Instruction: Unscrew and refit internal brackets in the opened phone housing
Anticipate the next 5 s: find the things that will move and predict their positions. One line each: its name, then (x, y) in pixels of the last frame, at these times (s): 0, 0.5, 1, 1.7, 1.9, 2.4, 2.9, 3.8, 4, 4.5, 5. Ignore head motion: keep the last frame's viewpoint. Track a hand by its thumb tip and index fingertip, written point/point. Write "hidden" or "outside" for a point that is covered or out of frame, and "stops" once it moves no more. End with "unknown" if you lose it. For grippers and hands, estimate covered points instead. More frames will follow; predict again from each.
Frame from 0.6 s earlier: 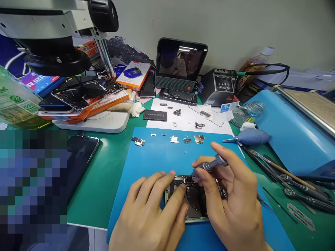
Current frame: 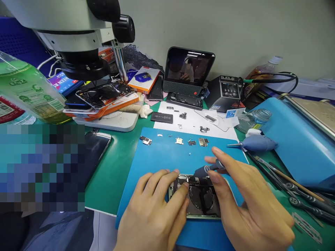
silver precision screwdriver: (208, 169) (211, 173) (221, 179) (234, 168) (226, 164) (246, 176) (243, 179) (239, 177) (236, 177) (235, 177) (261, 176)
left hand: (179, 193)/(188, 183) (179, 196)/(190, 186) (174, 189)/(188, 187) (183, 199)/(189, 188) (187, 204)/(189, 189) (187, 202)/(197, 192) (213, 199)/(207, 183) (218, 197)/(208, 182) (220, 200)/(212, 182) (213, 198)/(211, 182) (202, 190)/(201, 174)
right hand: (215, 171)/(215, 149) (215, 170)/(210, 153) (225, 174)/(220, 155) (240, 167)/(237, 150) (231, 167)/(223, 150) (280, 175)/(255, 145) (268, 179)/(245, 145) (252, 175)/(243, 148) (251, 175)/(239, 148) (248, 174)/(237, 149) (281, 173)/(273, 148)

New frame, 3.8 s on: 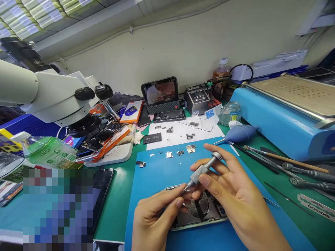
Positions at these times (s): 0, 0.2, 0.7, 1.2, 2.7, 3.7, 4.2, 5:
silver precision screwdriver: (202, 172) (200, 173) (199, 173) (216, 166) (224, 179) (219, 186) (219, 190) (218, 179)
left hand: (185, 195)/(185, 185) (186, 197)/(185, 184) (182, 197)/(185, 184) (181, 194)/(183, 180) (187, 200)/(196, 189) (190, 194)/(196, 191) (188, 203)/(196, 189) (170, 206)/(178, 189)
right hand: (203, 168)/(204, 146) (202, 168)/(201, 147) (200, 168)/(201, 148) (222, 159)/(221, 139) (221, 186)/(219, 160) (223, 187)/(222, 172) (226, 186)/(218, 177) (216, 186)/(211, 166)

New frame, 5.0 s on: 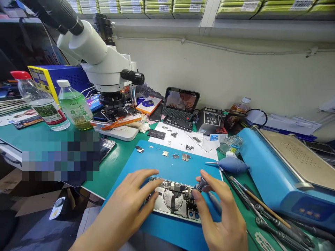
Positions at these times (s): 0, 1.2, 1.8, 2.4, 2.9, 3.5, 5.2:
silver precision screwdriver: (201, 185) (192, 180) (191, 182) (191, 181) (189, 181) (208, 180) (206, 178)
left hand: (153, 190)/(165, 181) (169, 189)/(175, 186) (169, 191)/(175, 186) (170, 190)/(174, 187) (169, 189)/(174, 187) (167, 196)/(175, 188) unknown
right hand: (196, 191)/(200, 172) (194, 173)/(206, 165) (193, 175)/(202, 167) (193, 175)/(202, 166) (191, 176)/(200, 166) (201, 178)/(213, 166) (204, 182)/(205, 166)

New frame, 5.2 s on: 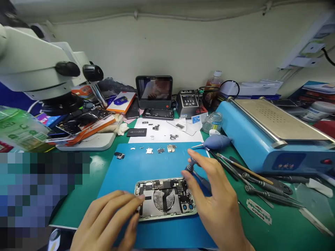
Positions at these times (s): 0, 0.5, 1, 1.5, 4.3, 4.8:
silver precision screwdriver: (191, 167) (235, 179) (231, 188) stops
right hand: (190, 171)/(187, 154) (231, 180)/(226, 158) (195, 201)/(183, 199) (193, 197)/(179, 195) unknown

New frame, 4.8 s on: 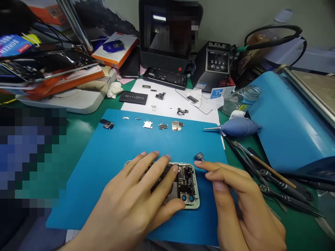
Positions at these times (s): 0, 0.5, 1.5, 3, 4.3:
dark gray precision screwdriver: (201, 159) (201, 159) (201, 159) (201, 159) (218, 180)
left hand: (176, 193)/(178, 170) (110, 175)/(125, 161) (120, 172)/(132, 162) (132, 177)/(154, 171) (155, 226)/(157, 185)
right hand: (216, 179)/(205, 175) (180, 203)/(162, 200) unknown

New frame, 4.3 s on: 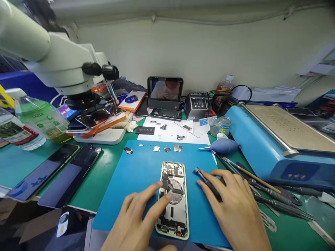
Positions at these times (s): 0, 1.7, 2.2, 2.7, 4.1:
opened phone housing: (173, 199) (178, 183) stops
dark gray precision screwdriver: (210, 186) (233, 188) (235, 188) (237, 189) (228, 185)
small dark metal bracket: (167, 149) hidden (164, 143) (151, 191) (169, 191)
left hand: (168, 236)/(166, 193) (167, 155)/(171, 146) (161, 144)/(166, 141) (144, 191)/(153, 177) (168, 202)/(171, 191)
right hand: (203, 180)/(202, 171) (241, 184)/(227, 179) unknown

